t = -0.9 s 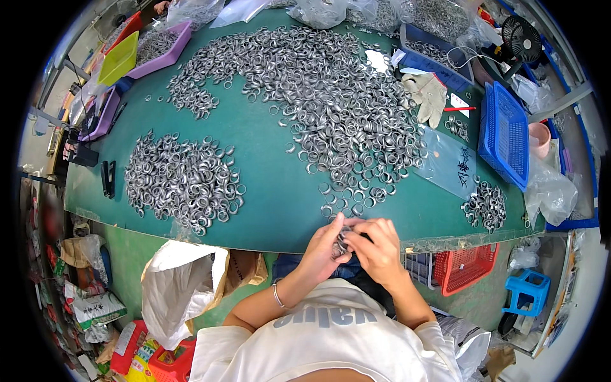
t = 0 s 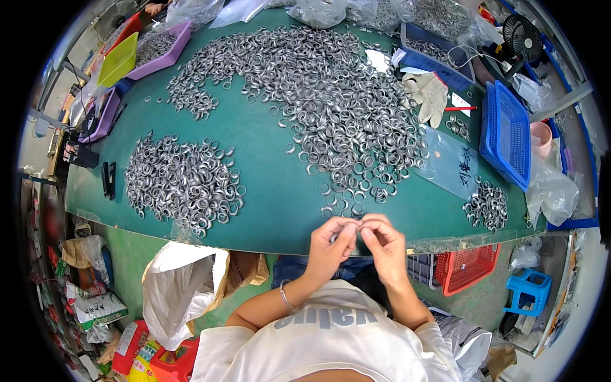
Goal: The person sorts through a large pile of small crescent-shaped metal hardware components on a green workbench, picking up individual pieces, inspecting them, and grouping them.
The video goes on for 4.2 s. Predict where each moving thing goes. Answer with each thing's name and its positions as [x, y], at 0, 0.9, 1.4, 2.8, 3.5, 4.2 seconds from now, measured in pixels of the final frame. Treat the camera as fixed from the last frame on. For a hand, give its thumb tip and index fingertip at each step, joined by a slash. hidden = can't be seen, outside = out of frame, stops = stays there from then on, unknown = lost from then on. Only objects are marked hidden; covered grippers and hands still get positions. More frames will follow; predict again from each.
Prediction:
bunch of silver metal rings: [341, 241] [347, 241] [345, 240] [348, 230] [345, 241] [350, 237]
silver metal ring: [359, 223] [371, 226] hidden hidden hidden hidden
silver metal ring: [380, 196] [380, 196] [385, 193] [366, 224] hidden hidden
silver metal ring: [391, 190] [391, 190] [391, 190] [391, 190] [387, 207] hidden
left hand: [351, 226]/[359, 222] [350, 225]/[363, 222] [348, 217]/[357, 226] [364, 228]/[368, 219] [355, 223]/[362, 217] [357, 223]/[366, 215]
right hand: [364, 231]/[364, 228] [370, 227]/[374, 226] [386, 202]/[391, 200] [373, 222]/[367, 223] [394, 209]/[387, 207] [393, 201]/[396, 190]

